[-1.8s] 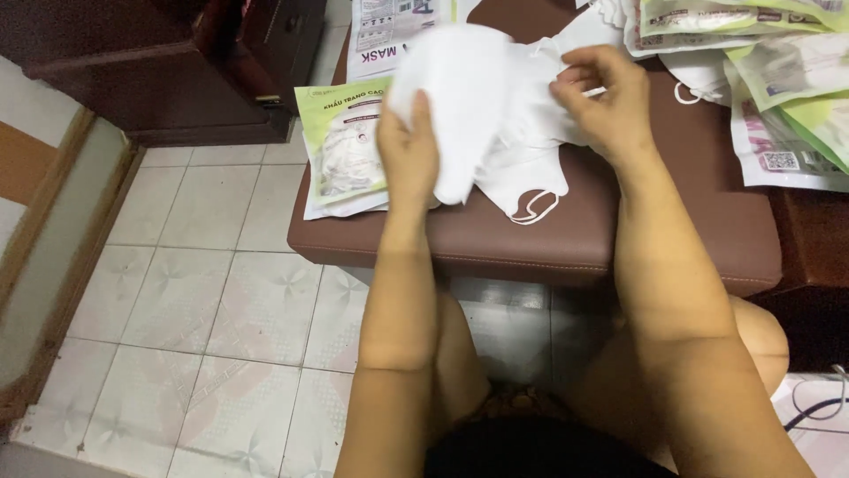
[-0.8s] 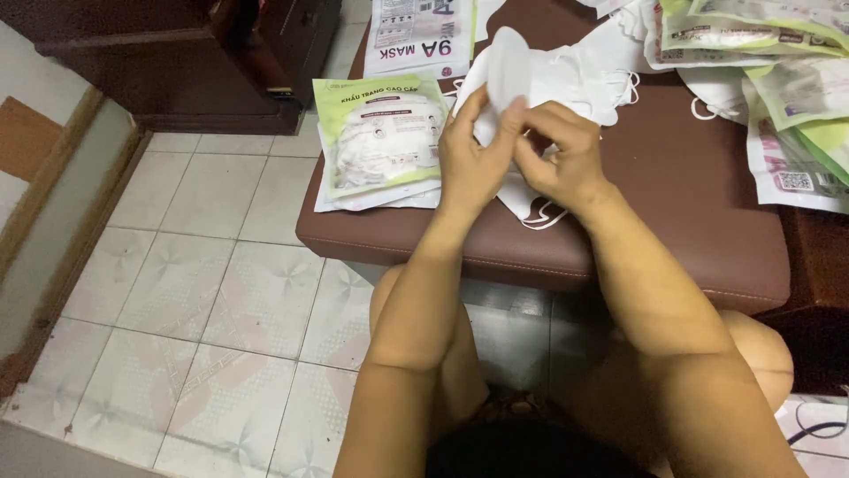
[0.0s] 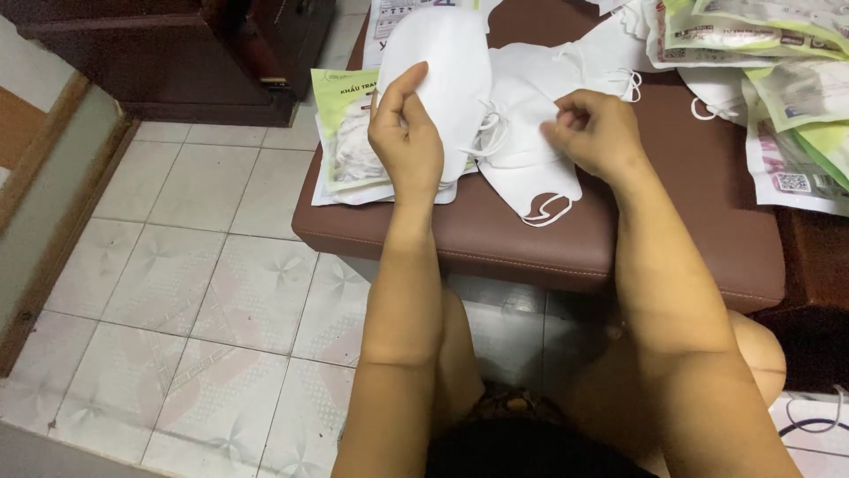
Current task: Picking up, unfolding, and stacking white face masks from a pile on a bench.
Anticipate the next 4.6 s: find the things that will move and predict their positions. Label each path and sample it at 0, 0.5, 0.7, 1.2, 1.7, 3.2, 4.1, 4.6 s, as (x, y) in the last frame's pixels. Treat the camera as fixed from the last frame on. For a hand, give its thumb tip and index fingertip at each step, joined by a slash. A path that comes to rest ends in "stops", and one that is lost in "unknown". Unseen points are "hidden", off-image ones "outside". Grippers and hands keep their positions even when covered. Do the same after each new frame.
stack of white face masks: (443, 96) (447, 94) (445, 94) (490, 107) (451, 104) (452, 101) (480, 102) (464, 100)
white face mask: (528, 117) (528, 117) (531, 104) (503, 87) (457, 75) hidden hidden hidden
white face mask: hidden hidden hidden hidden (538, 101) (454, 76) hidden hidden
white face mask: hidden hidden hidden hidden hidden (552, 107) (494, 88) (464, 87)
white face mask: hidden hidden hidden hidden hidden hidden (588, 94) (569, 96)
left hand: (406, 98)/(422, 69) (419, 90)/(427, 65) (419, 89)/(424, 67) (482, 96)/(486, 89) (420, 96)/(407, 53) (415, 95)/(395, 43) (461, 95)/(429, 50) (432, 92)/(386, 46)
right hand: (546, 126)/(555, 116) (518, 138)/(539, 90) (548, 103)/(557, 94) (548, 86)/(541, 96) (566, 97)/(561, 88) (563, 115)/(574, 99) (491, 157)/(498, 138) (579, 113)/(605, 89)

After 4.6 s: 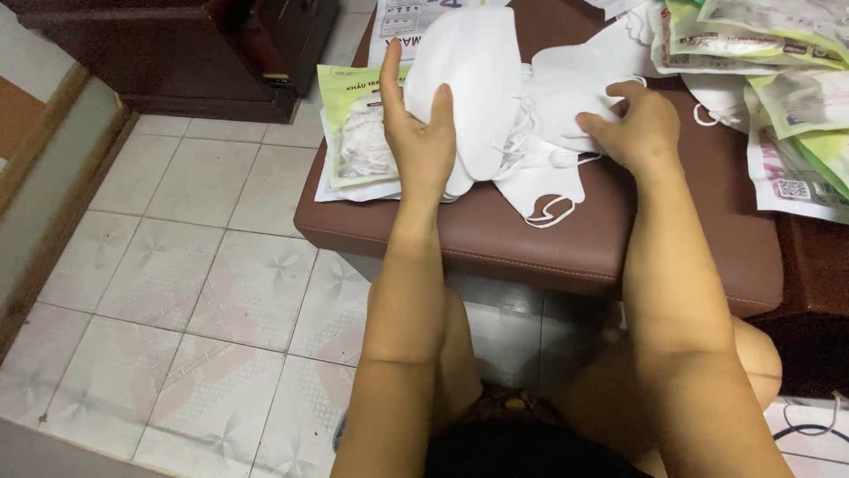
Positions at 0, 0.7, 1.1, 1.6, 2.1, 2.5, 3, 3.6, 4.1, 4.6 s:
stack of white face masks: (471, 100) (496, 101) (477, 109) (484, 112) (498, 114) (501, 114) (496, 110) (497, 109) (520, 145) (466, 100)
white face mask: (573, 100) (499, 82) (478, 99) (484, 104) hidden hidden hidden hidden hidden hidden
white face mask: hidden (571, 90) (571, 90) (621, 53) (502, 94) (501, 101) (497, 96) (497, 96) hidden hidden
white face mask: hidden hidden hidden (571, 105) (571, 105) (571, 105) (603, 50) (599, 85) (531, 127) (464, 71)
left hand: (439, 91)/(395, 43) (517, 100)/(461, 49) (448, 96)/(409, 46) (456, 98)/(414, 50) (468, 79)/(447, 53) (468, 99)/(428, 52) (463, 95)/(422, 52) (467, 98)/(429, 51) (508, 113)/(483, 60) (423, 77)/(392, 56)
right hand: (582, 117)/(608, 94) (506, 138)/(506, 127) (572, 114)/(589, 91) (631, 69)/(628, 54) (505, 136)/(497, 133) (555, 118)/(579, 78) (634, 63)/(629, 56) (635, 72)/(620, 53) (564, 92)/(567, 90) (540, 145)/(533, 113)

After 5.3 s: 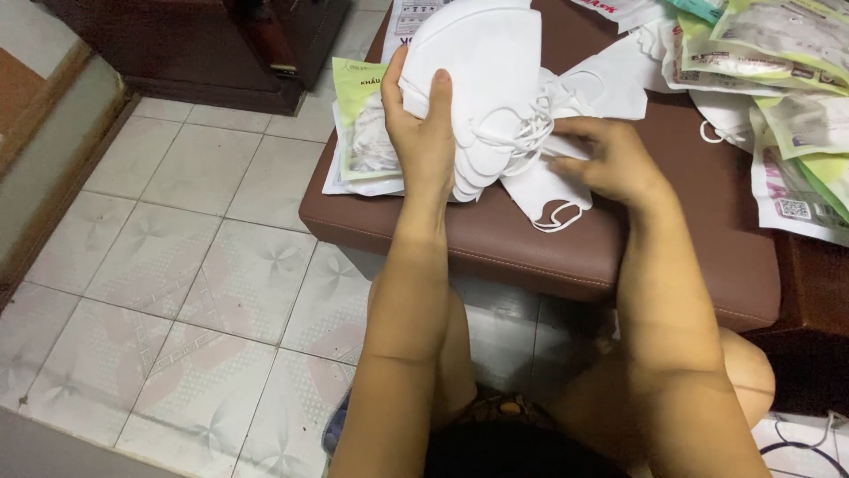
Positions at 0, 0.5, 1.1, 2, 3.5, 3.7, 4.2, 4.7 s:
stack of white face masks: (478, 100) (477, 100) (540, 140) (504, 104) (521, 128) (537, 147) (543, 153) (492, 126)
white face mask: (564, 143) (642, 74) (563, 118) (511, 83) hidden hidden hidden hidden
white face mask: hidden (552, 141) (556, 144) (561, 149) (597, 141) (551, 133) (549, 136) (492, 106)
left hand: (440, 73)/(406, 49) (443, 77)/(405, 48) (542, 108)/(496, 53) (481, 85)/(441, 51) (506, 106)/(475, 53) (538, 114)/(510, 63) (548, 144)/(525, 70) (469, 100)/(430, 54)
right hand: (549, 166)/(548, 128) (663, 82)/(672, 57) (577, 106)/(589, 104) (552, 165)/(542, 138) (627, 93)/(633, 91) (582, 102)/(589, 106) (575, 104)/(578, 112) (523, 165)/(523, 97)

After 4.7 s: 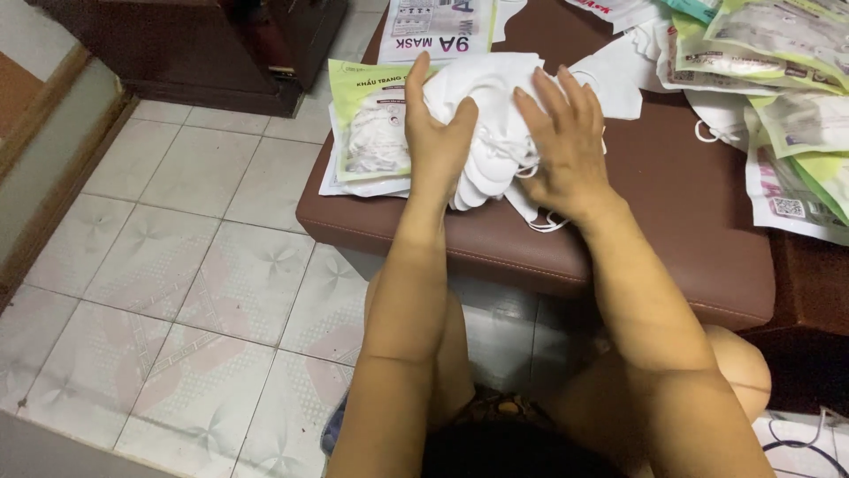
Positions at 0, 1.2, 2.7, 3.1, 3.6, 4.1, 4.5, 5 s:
stack of white face masks: (488, 126) (546, 147) (558, 111) (521, 88) (516, 88) stops
left hand: (465, 101)/(426, 55) (565, 146)/(531, 127) (520, 148)/(535, 126) (525, 95)/(520, 87) (522, 93)/(520, 82) stops
right hand: (520, 165)/(519, 97) (578, 128)/(590, 96) (570, 139)/(591, 91) (603, 117)/(600, 94) (578, 115)/(623, 52) (590, 118)/(583, 112) (584, 120)/(584, 111) (584, 125)/(586, 111)

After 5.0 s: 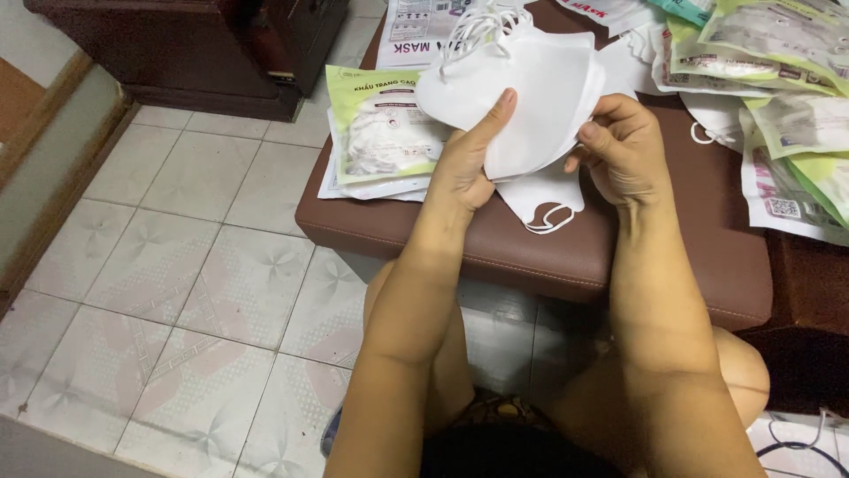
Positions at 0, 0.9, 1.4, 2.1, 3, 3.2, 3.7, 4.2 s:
right hand: (579, 127)/(581, 113) (601, 107)/(579, 105) (596, 109)/(583, 96) (606, 98)/(595, 110) (602, 93)/(593, 98) (577, 109)/(607, 87) (586, 104)/(594, 98) (598, 101)/(591, 89)

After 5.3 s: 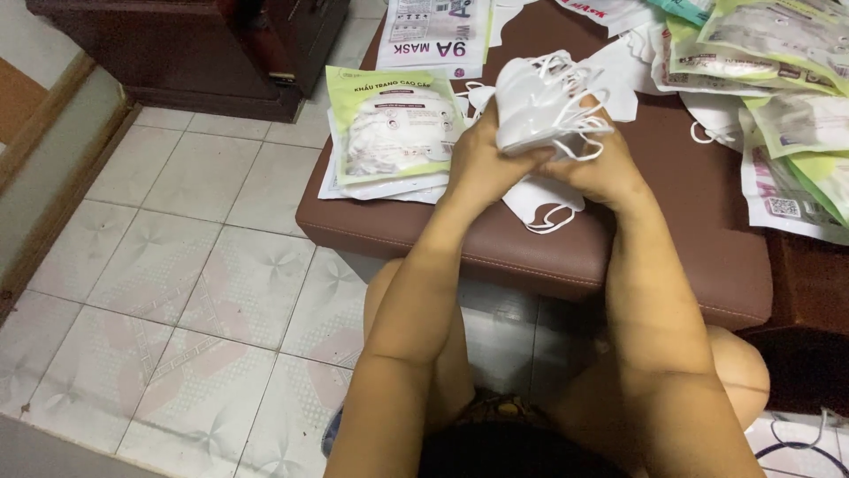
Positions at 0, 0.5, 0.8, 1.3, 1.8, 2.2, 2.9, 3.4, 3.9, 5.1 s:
stack of white face masks: (547, 109) (557, 131) (562, 141) (561, 145) (532, 94) (566, 89) (606, 88) (602, 88) (561, 87) (565, 96)
left hand: (557, 159)/(510, 100) (532, 163)/(528, 99) (535, 163)/(538, 128) (518, 166)/(526, 123) (548, 117)/(525, 90) (513, 97)/(474, 73) (544, 138)/(541, 126) (528, 131)/(535, 122) (495, 42)/(493, 35) (475, 48)/(417, 72)
right hand: (526, 166)/(558, 92) (544, 141)/(575, 82) (557, 139)/(590, 76) (568, 132)/(604, 64) (565, 130)/(582, 82) (587, 109)/(607, 81) (631, 101)/(649, 82) (623, 106)/(635, 88) (595, 113)/(593, 80) (596, 127)/(588, 89)

